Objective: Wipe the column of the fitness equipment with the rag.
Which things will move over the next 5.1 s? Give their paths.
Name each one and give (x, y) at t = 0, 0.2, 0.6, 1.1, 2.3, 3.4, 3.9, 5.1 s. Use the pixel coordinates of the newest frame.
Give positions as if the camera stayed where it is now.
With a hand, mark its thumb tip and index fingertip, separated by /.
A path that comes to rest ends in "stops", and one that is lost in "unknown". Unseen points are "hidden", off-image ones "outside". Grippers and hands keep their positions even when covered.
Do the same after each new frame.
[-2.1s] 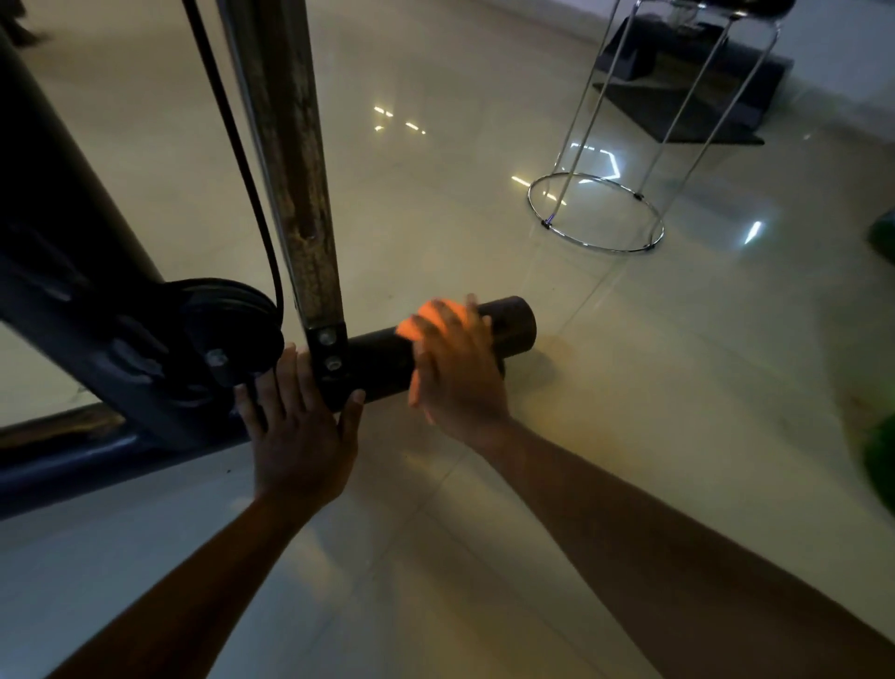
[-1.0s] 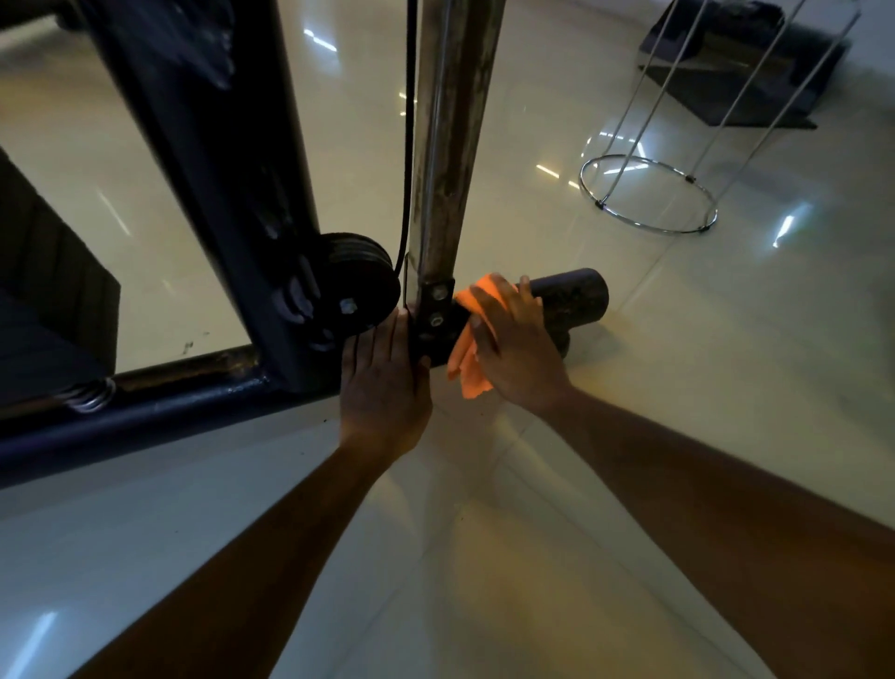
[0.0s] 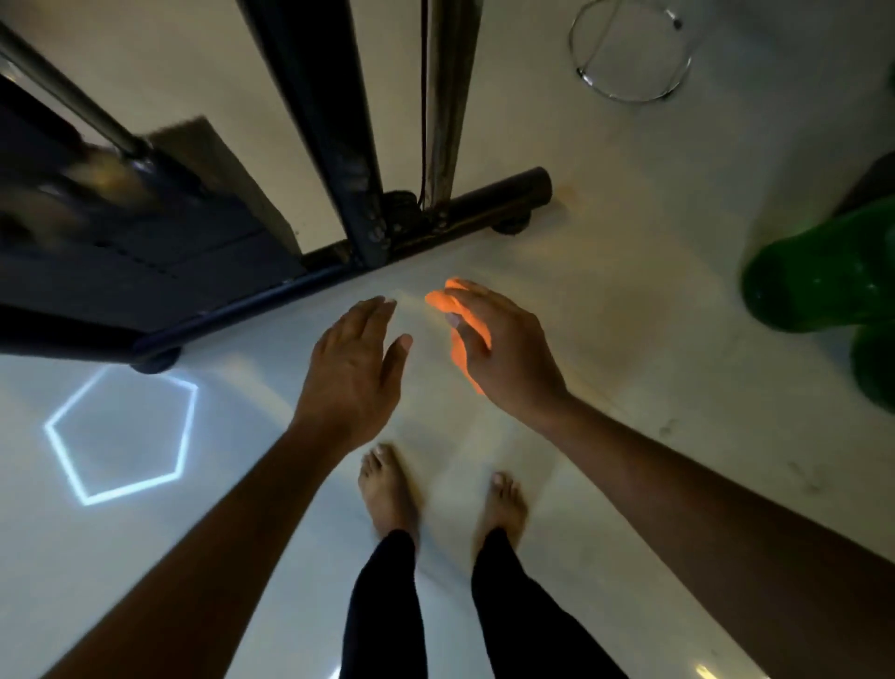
orange rag: (461, 328) (484, 181) hidden hidden hidden hidden hidden hidden
left hand: (405, 335)/(387, 297) (319, 258)/(295, 174) unknown
right hand: (458, 316)/(449, 282) (470, 176)/(436, 86) unknown

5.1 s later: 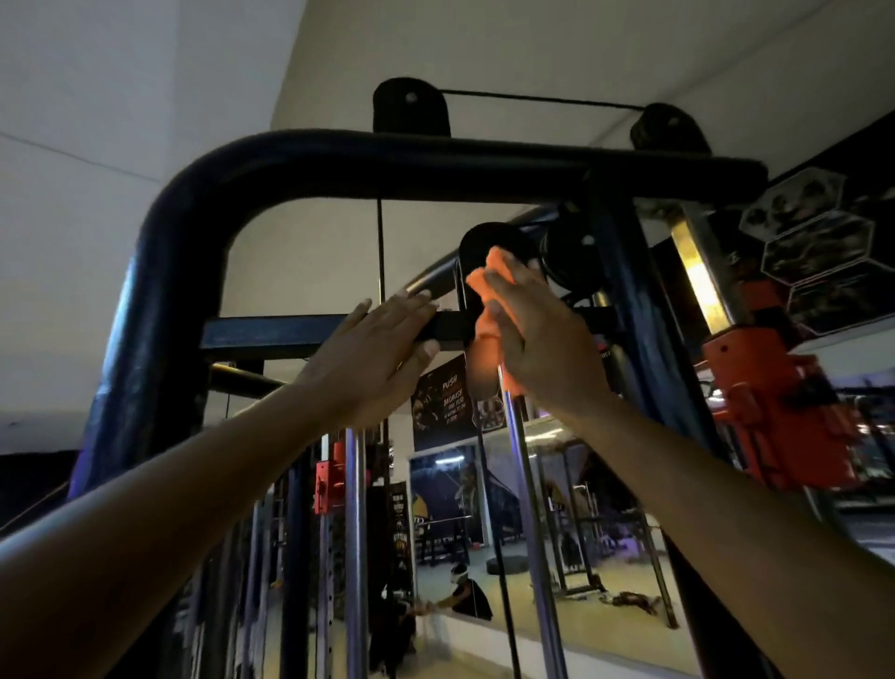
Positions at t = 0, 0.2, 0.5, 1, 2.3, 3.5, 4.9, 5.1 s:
orange rag: (495, 305) (498, 277) (506, 275) (501, 271) (622, 341) (624, 237) (650, 313) (649, 311)
left hand: (433, 342)/(432, 296) (456, 302)/(455, 259) (460, 302)/(457, 258) (468, 298)/(462, 252) (574, 341)/(572, 300) (597, 269)/(581, 231) (609, 311)/(601, 275) (613, 310)/(598, 273)
right hand: (497, 302)/(489, 264) (492, 275)/(509, 237) (498, 284)/(515, 239) (504, 271)/(511, 227) (631, 356)/(607, 310) (618, 247)/(626, 202) (646, 321)/(645, 273) (640, 319)/(642, 273)

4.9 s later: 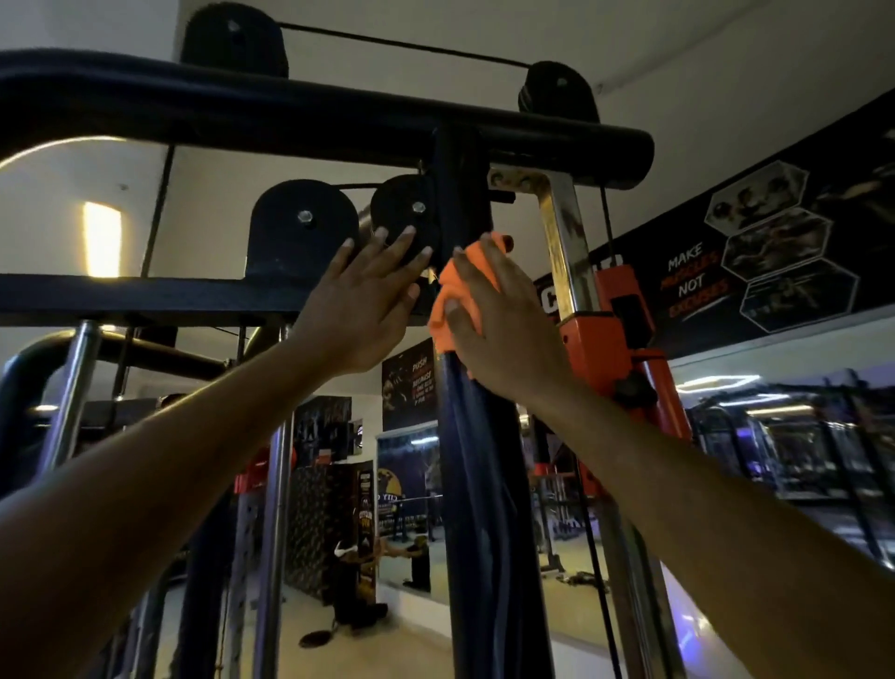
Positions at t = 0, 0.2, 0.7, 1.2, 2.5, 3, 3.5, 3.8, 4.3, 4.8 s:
orange rag: (463, 293) (456, 290) (460, 336) (472, 390) (475, 467) (486, 546) (499, 653) outside outside outside
left hand: (414, 288)/(422, 246) (413, 287)/(417, 243) (410, 310)/(414, 264) (409, 339)/(417, 285) (449, 388)/(443, 357) (453, 439)/(442, 403) (460, 491)/(457, 439) (463, 524)/(449, 462) (467, 563)/(454, 495) (471, 622)/(457, 552)
right hand: (452, 301)/(463, 246) (439, 299)/(454, 245) (442, 346)/(456, 290) (454, 399)/(469, 336) (461, 476)/(485, 406) (470, 551)/(495, 476) (477, 673)/(506, 581) outside outside outside

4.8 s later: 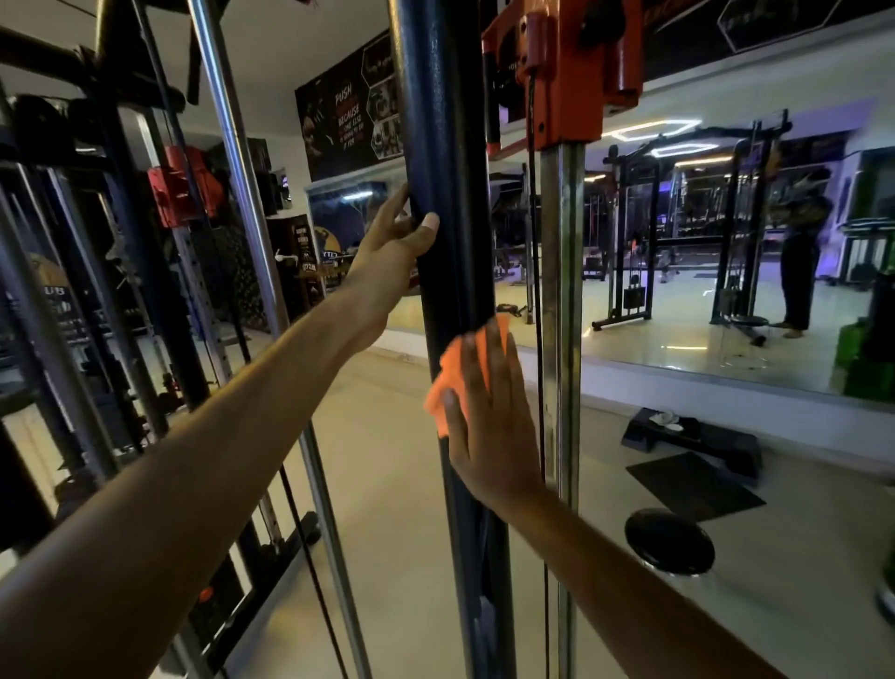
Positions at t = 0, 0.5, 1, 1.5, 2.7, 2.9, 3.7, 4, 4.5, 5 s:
orange rag: (464, 372) (468, 389) (470, 426) (477, 451) (486, 554) (483, 509) (486, 555) (486, 597) (494, 616) (500, 614)
left hand: (433, 226)/(418, 184) (436, 270)/(419, 237) (446, 326)/(425, 293) (450, 377)/(435, 346) (456, 461)/(447, 434) (450, 464)/(447, 437) (453, 503)/(459, 483) (456, 533)/(463, 513) (454, 538)/(465, 523) (466, 562)/(465, 545)
right hand: (451, 388)/(476, 333) (454, 407)/(477, 356) (456, 445)/(480, 395) (460, 472)/(483, 425) (463, 574)/(494, 527) (466, 523)/(498, 482) (461, 571)/(498, 531) (469, 605)/(513, 564) (466, 643)/(498, 594) (480, 633)/(504, 582)

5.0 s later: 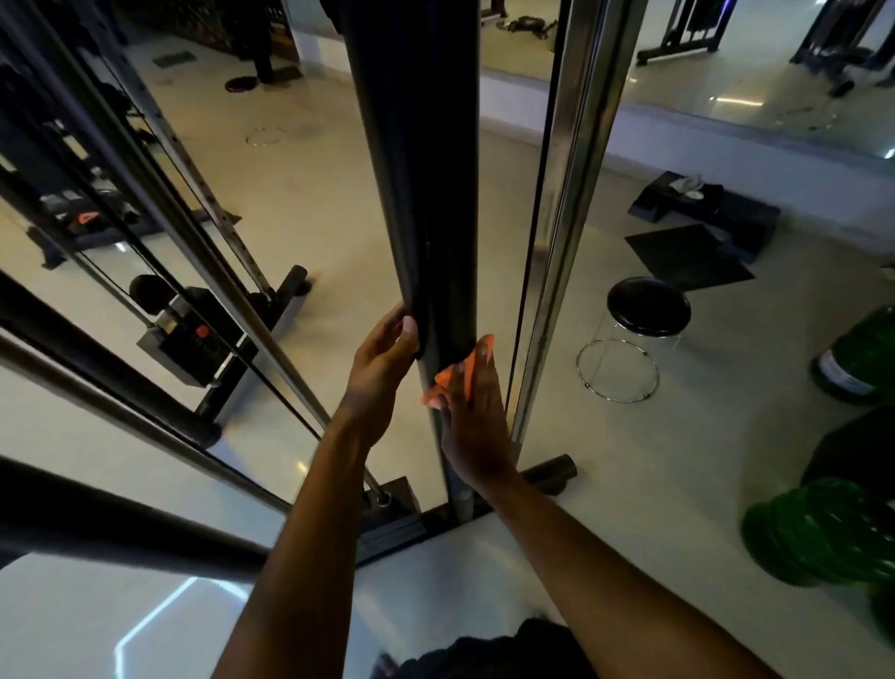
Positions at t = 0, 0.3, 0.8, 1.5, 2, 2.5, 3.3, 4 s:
orange rag: (459, 374) (453, 366) (456, 390) (455, 404) (457, 444) (460, 452) (462, 470) (464, 486)
left hand: (419, 324)/(423, 305) (419, 338)/(421, 317) (425, 358)/(424, 336) (421, 375)/(434, 364) (439, 403)/(426, 363) (439, 423)/(428, 390) (445, 455)/(434, 425) (444, 462)/(448, 442)
right hand: (436, 388)/(466, 345) (432, 379)/(466, 328) (437, 405)/(464, 370) (443, 415)/(464, 385) (451, 450)/(466, 426) (452, 456)/(466, 437) (456, 471)/(473, 453) (455, 491)/(466, 476)

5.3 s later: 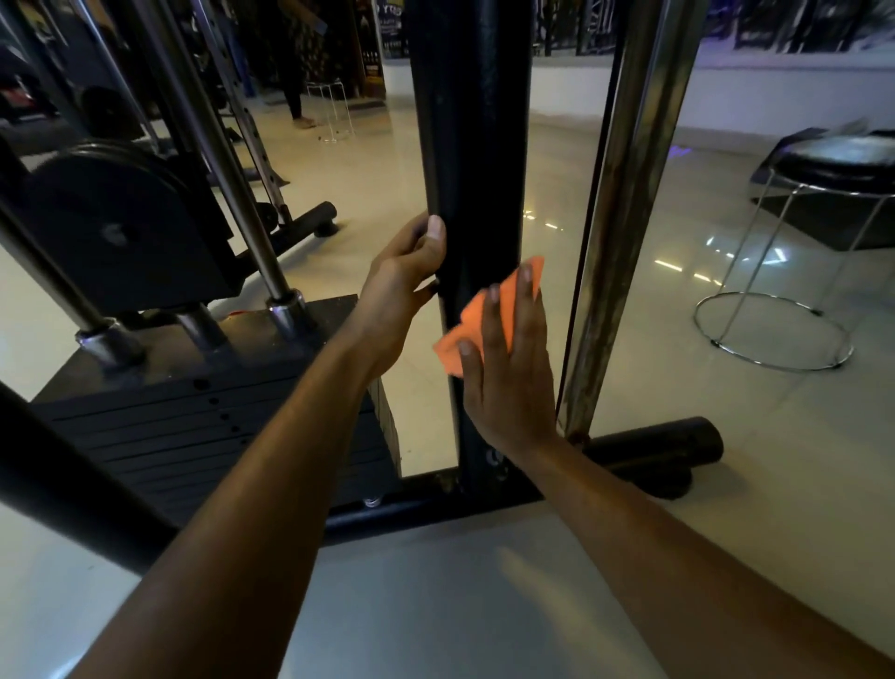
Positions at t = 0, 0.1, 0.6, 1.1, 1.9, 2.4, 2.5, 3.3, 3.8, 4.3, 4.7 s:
orange rag: (487, 321) (490, 359) (493, 395) (502, 433) (493, 452) (498, 483) (499, 491) (511, 491) (520, 490) (530, 490) (528, 487)
left hand: (444, 235)/(462, 244) (447, 256)/(452, 246) (457, 335)/(455, 314) (460, 371)/(453, 351) (462, 418)/(456, 395) (465, 438)/(456, 410) (465, 439)/(457, 412) (471, 450)/(466, 427) (474, 462)/(466, 434) (484, 478)/(455, 449) (484, 479)/(454, 450)
right hand: (463, 340)/(499, 283) (465, 380)/(499, 327) (472, 416)/(507, 366) (486, 464)/(503, 409) (473, 459)/(512, 429) (477, 484)/(523, 462) (474, 502)/(515, 465) (491, 502)/(523, 471) (500, 514)/(525, 472) (509, 504)/(529, 463) (515, 509)/(529, 465)

